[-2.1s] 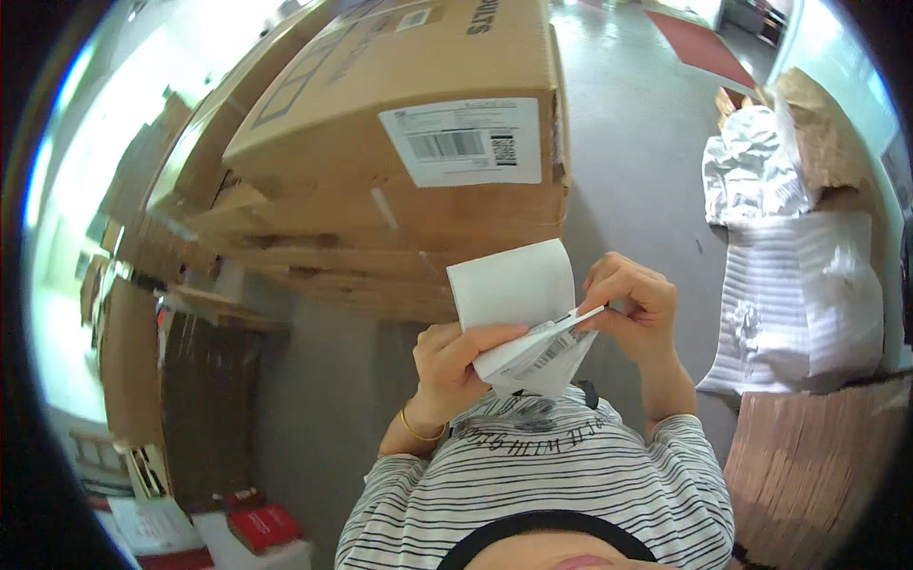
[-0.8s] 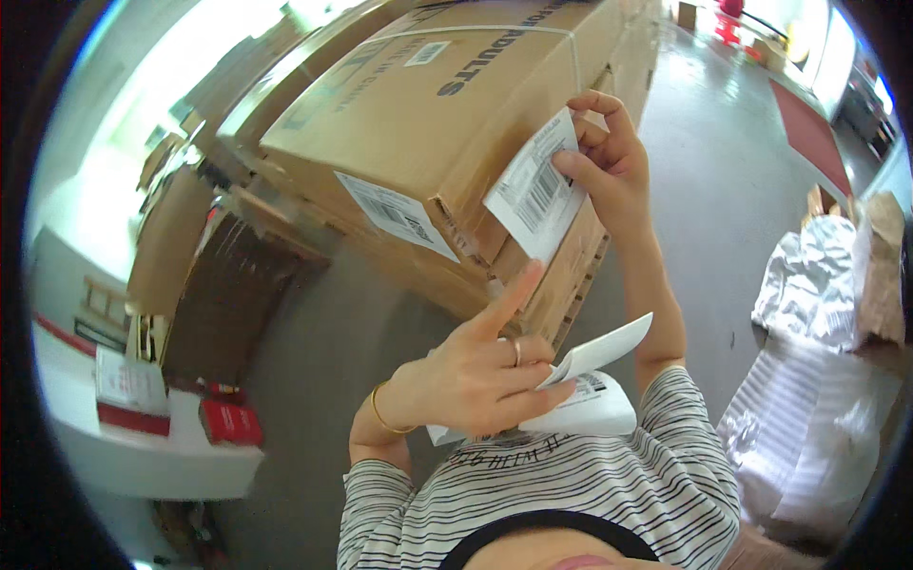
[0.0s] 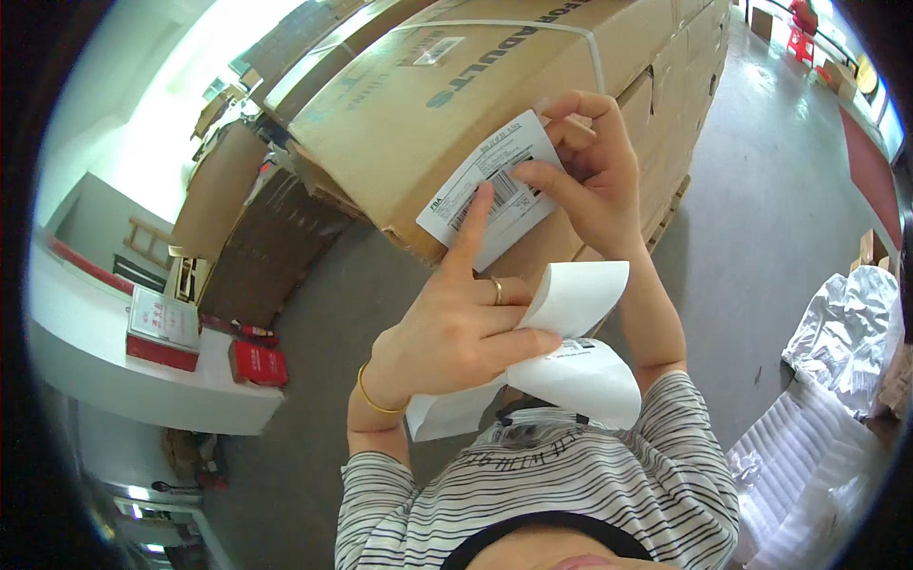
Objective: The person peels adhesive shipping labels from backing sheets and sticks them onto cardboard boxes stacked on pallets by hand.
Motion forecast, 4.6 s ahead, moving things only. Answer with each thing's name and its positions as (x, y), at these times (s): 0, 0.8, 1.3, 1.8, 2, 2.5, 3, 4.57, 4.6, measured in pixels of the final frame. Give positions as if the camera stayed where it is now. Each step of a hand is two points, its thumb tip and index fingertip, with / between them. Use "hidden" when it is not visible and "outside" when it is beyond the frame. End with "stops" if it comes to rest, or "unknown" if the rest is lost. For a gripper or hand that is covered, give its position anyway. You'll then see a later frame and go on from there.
long strip of barcode and QR labels: (573, 349) (531, 416) (477, 405) (418, 382) (388, 368) (334, 301) (330, 261) (331, 270) (331, 271)
FBA shipping label with QR code: (492, 192) (491, 211) stops
left hand: (540, 334)/(550, 341) (499, 426)/(518, 419) (459, 424)/(458, 409) (396, 398)/(393, 395) (350, 376)/(354, 380) (309, 285)/(313, 296) (326, 238)/(327, 249) (327, 246)/(326, 256) (326, 247)/(325, 257)
right hand: (519, 170)/(551, 112) (580, 137)/(492, 187) (585, 195)/(542, 216) (647, 147)/(606, 123) (608, 90)/(580, 58) (680, 125)/(613, 93) (681, 139)/(610, 99) (667, 130)/(599, 96) (665, 130)/(598, 96)

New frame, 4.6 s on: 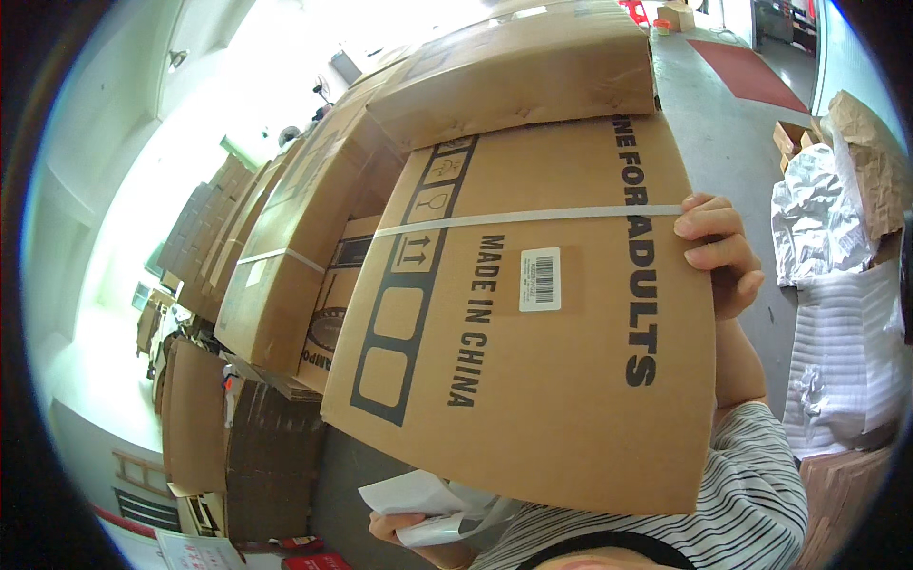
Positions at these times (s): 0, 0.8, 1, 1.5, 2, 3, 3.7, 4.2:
long strip of barcode and QR labels: (428, 509) (488, 534) (542, 546) outside (636, 558) (696, 537) (836, 389) (854, 294)
left hand: (408, 491)/(409, 498) (443, 525)/(440, 528) (490, 559)/(485, 562) outside outside (666, 539)/(667, 532) (821, 391)/(836, 376) (853, 294)/(862, 281)
right hand: (766, 283)/(689, 262) (734, 261)/(686, 229) (728, 334)/(700, 286) (681, 447)/(650, 403) (720, 499)/(697, 471) (731, 517)/(722, 510) (857, 389)/(843, 386) (864, 307)/(859, 301)

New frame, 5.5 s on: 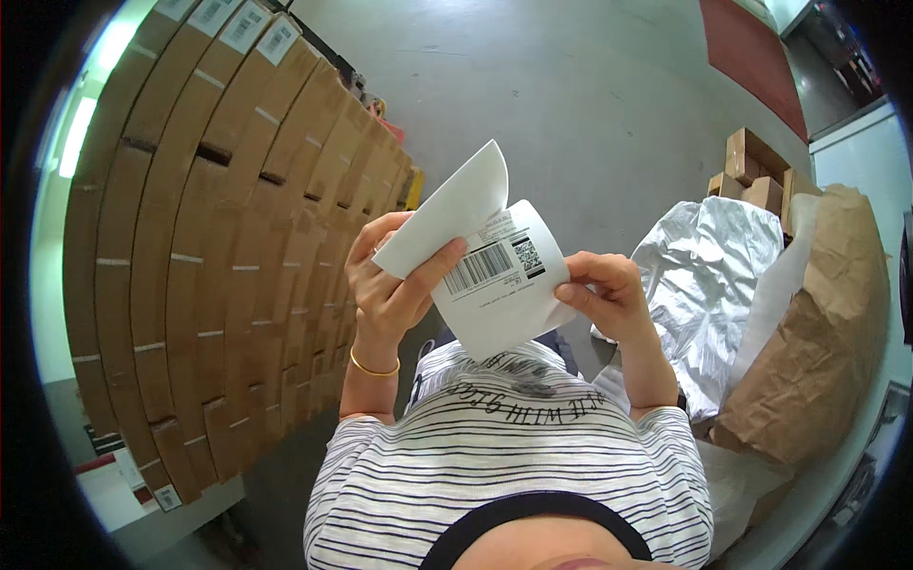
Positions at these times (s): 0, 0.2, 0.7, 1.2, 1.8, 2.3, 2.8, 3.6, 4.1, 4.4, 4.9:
long strip of barcode and QR labels: (478, 256) (477, 148) outside outside outside outside outside outside outside outside outside
left hand: (454, 252)/(464, 237) (455, 166)/(464, 142) (478, 8)/outside outside outside outside outside outside outside outside outside
right hand: (554, 287)/(544, 270) (551, 198)/(541, 183) (542, 8)/(533, 14) outside outside outside outside outside outside outside outside

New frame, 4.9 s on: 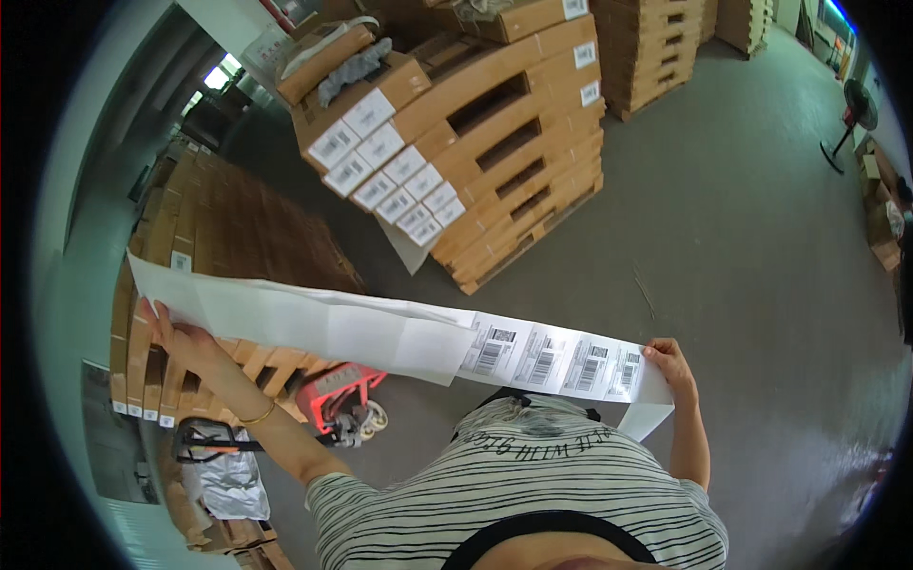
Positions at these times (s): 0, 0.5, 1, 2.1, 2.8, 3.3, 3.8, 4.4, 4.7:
long strip of barcode and QR labels: (428, 343) (339, 263) (358, 299) (281, 4) (249, 1) stops
shorter strip of barcode labels: (321, 46) (321, 46) (321, 46) (321, 46) (163, 153) hidden hidden (153, 550) (222, 530)
right hand: (644, 350)/(645, 361) (670, 351)/(665, 362) (619, 540)/(617, 526) (605, 164)/(585, 164) (700, 124)/(697, 82) (204, 290)/(271, 189) unknown

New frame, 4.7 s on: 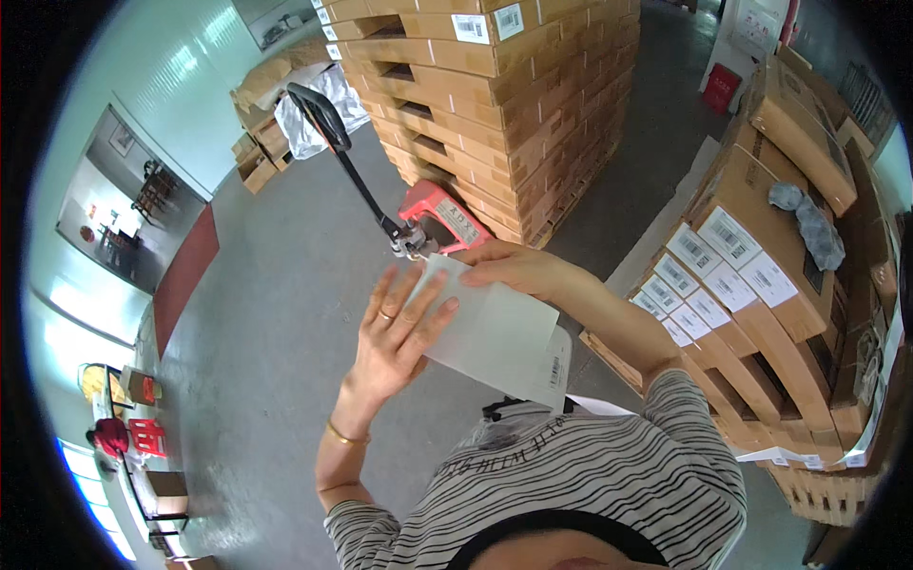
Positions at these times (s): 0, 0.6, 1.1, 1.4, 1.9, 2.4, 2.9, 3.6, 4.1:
shorter strip of barcode labels: (492, 331) (420, 231) (402, 213) (348, 217) (301, 233) (248, 220) (261, 157) (323, 96) (339, 81)
white barcode label: hidden (436, 190) (392, 178) (321, 186) (260, 193) (233, 158) (257, 61) outside outside
left hand: (437, 343)/(455, 293) (401, 199)/(352, 170) (379, 192)/(372, 166) (320, 188)/(318, 173) (254, 205)/(254, 195) (224, 178)/(227, 168) (240, 119)/(240, 115) (300, 64)/(302, 59) (315, 51)/(318, 46)
right hand: (466, 279)/(442, 272) (472, 175)/(452, 137) (408, 163)/(394, 140) (339, 171)/(332, 155) (264, 174)/(272, 171) (239, 147)/(238, 146) (265, 58)/(271, 46) outside outside

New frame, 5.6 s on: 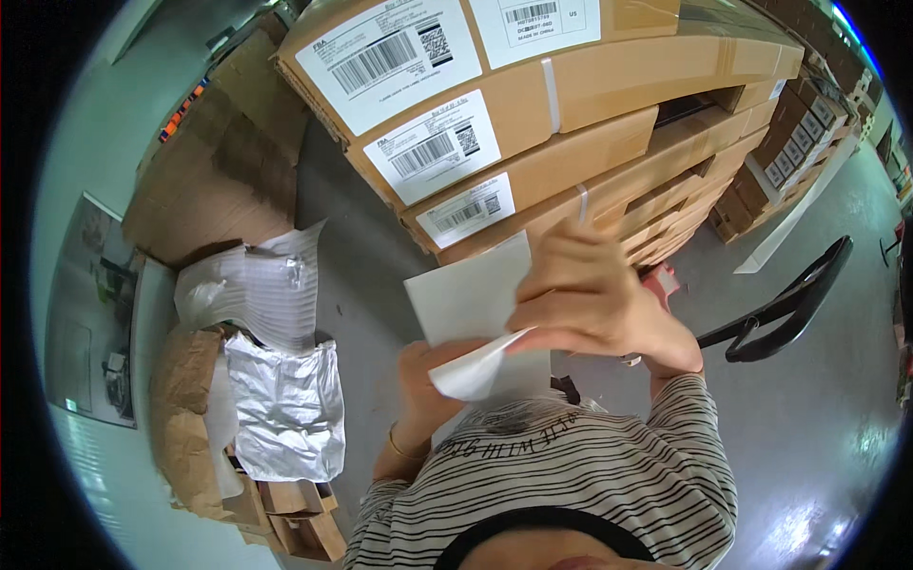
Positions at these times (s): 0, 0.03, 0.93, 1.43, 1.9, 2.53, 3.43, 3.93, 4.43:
shorter strip of barcode labels: (474, 306) (480, 310) (432, 330) (418, 340) (416, 332) (430, 344) (428, 314) (418, 355) (434, 356)
white barcode label: (478, 368) (490, 365) (585, 276) (553, 114) (542, 106) stops
white barcode label: hidden hidden hidden hidden hidden hidden (476, 352) (580, 211) (554, 181)
left hand: (489, 363)/(484, 344) (493, 362)/(490, 344) (423, 352)/(422, 336) (416, 363)/(411, 347) (417, 355)/(412, 339) (426, 363)/(422, 352) (438, 345)/(439, 333) (397, 371)/(397, 360) (413, 368)/(405, 357)
right hand: (525, 361)/(523, 321) (537, 357)/(536, 315) (600, 217)/(617, 192) (556, 106)/(600, 73) (539, 105)/(602, 57) (509, 301)/(510, 229) (498, 337)/(494, 305) (584, 196)/(613, 172) (550, 180)/(594, 153)

